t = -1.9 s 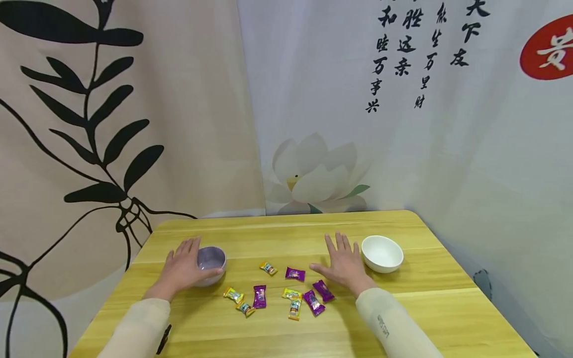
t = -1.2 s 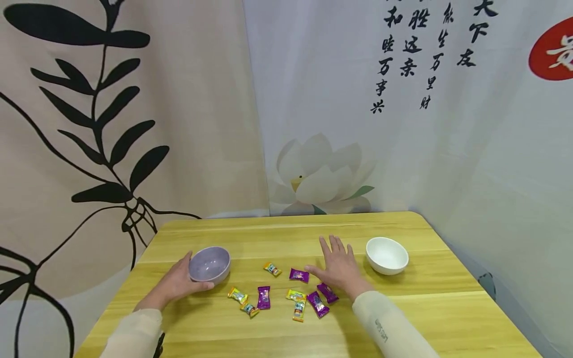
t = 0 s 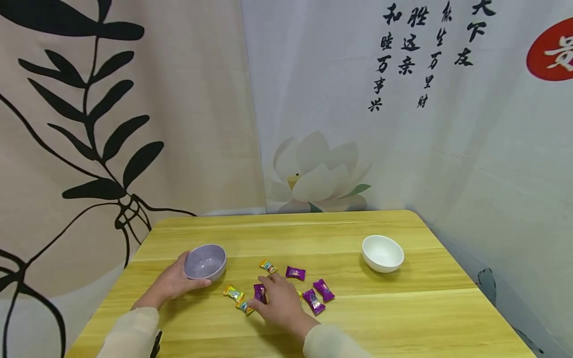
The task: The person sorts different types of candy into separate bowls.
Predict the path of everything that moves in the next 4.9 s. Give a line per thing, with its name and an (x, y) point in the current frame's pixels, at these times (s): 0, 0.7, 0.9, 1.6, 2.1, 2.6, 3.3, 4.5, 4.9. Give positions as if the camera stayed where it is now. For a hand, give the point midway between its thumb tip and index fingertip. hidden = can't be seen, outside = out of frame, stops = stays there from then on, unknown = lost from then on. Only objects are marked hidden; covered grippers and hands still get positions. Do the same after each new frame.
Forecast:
yellow wrapped candy: (244, 307) (244, 307) (244, 308) (247, 296) (233, 264) (220, 257) (202, 271) stops
right hand: (249, 288) (239, 309) (241, 312) (244, 296) (230, 267) (217, 258) (211, 255) (231, 286) (229, 296)

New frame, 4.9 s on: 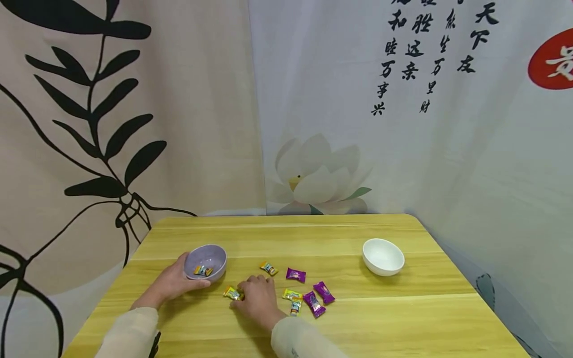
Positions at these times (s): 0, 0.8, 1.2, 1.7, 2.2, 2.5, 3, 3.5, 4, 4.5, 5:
yellow wrapped candy: (234, 294) (234, 295) (235, 289) (242, 272) (233, 258) (221, 257) (212, 271) stops
right hand: (229, 297) (232, 296) (233, 290) (238, 274) (230, 259) (217, 257) (211, 254) (239, 247) (260, 250) (266, 263) (265, 269)

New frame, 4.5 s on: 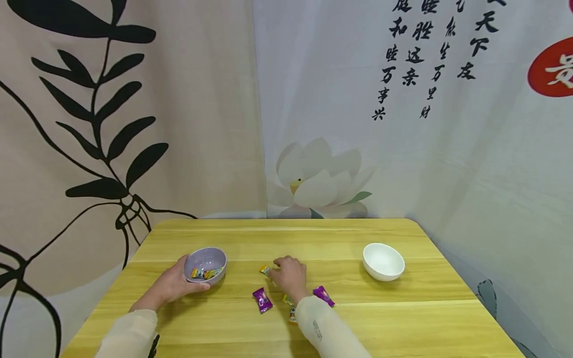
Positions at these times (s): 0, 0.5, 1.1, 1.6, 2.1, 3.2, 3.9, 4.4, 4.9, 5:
yellow wrapped candy: (268, 271) (268, 271) (267, 272) (268, 263) (260, 256) (208, 260) (206, 273) hidden hidden hidden
right hand: (266, 266) (265, 272) (265, 275) (265, 265) (255, 258) (207, 261) (218, 257) (245, 249) (266, 257) (269, 259)

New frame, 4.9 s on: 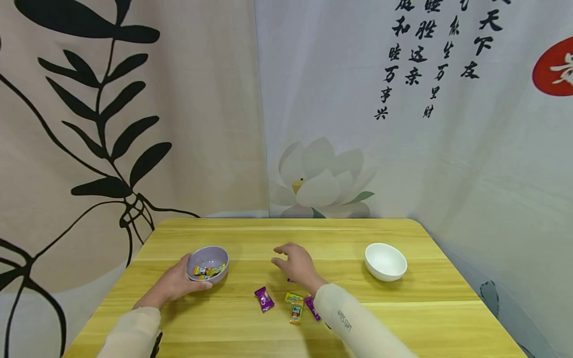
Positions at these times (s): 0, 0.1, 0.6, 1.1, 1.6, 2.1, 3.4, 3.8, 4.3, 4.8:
yellow wrapped candy: (296, 313) (296, 313) (296, 313) (296, 313) (296, 313) (292, 314) (289, 313) (288, 313) (275, 298) (254, 273)
right hand: (268, 256) (271, 258) (286, 289) (292, 305) (290, 309) (288, 313) (284, 312) (284, 313) (272, 298) (249, 275)

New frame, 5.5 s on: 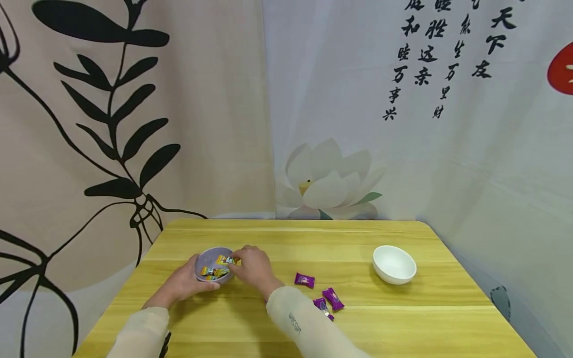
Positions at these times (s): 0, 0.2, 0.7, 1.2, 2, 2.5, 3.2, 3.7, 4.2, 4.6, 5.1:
yellow wrapped candy: (227, 261) (223, 261) (218, 272) hidden hidden hidden hidden hidden hidden hidden hidden
yellow wrapped candy: (303, 301) (303, 301) (303, 301) (303, 301) (303, 301) (303, 301) (303, 300) (303, 299) (285, 286) (260, 271) (234, 259)
right hand: (225, 261) (220, 261) (232, 256) (263, 252) (296, 285) (300, 299) (298, 301) (296, 301) (280, 287) (254, 273) (229, 261)

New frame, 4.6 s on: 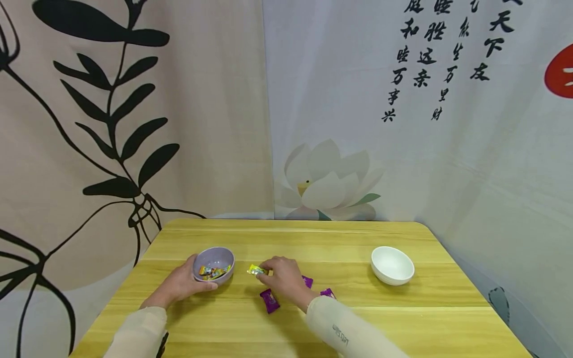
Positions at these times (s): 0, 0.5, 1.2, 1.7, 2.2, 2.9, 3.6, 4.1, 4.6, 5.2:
yellow wrapped candy: (258, 271) (232, 259) (218, 268) (218, 268) hidden hidden hidden hidden hidden hidden
left hand: (202, 269) (203, 268) (201, 268) (201, 270) (202, 270) (202, 269) (203, 268) (200, 262) (256, 252) (289, 268)
right hand: (253, 273) (228, 261) (222, 257) (256, 252) (319, 244) (396, 260) (394, 265) (391, 265) stops

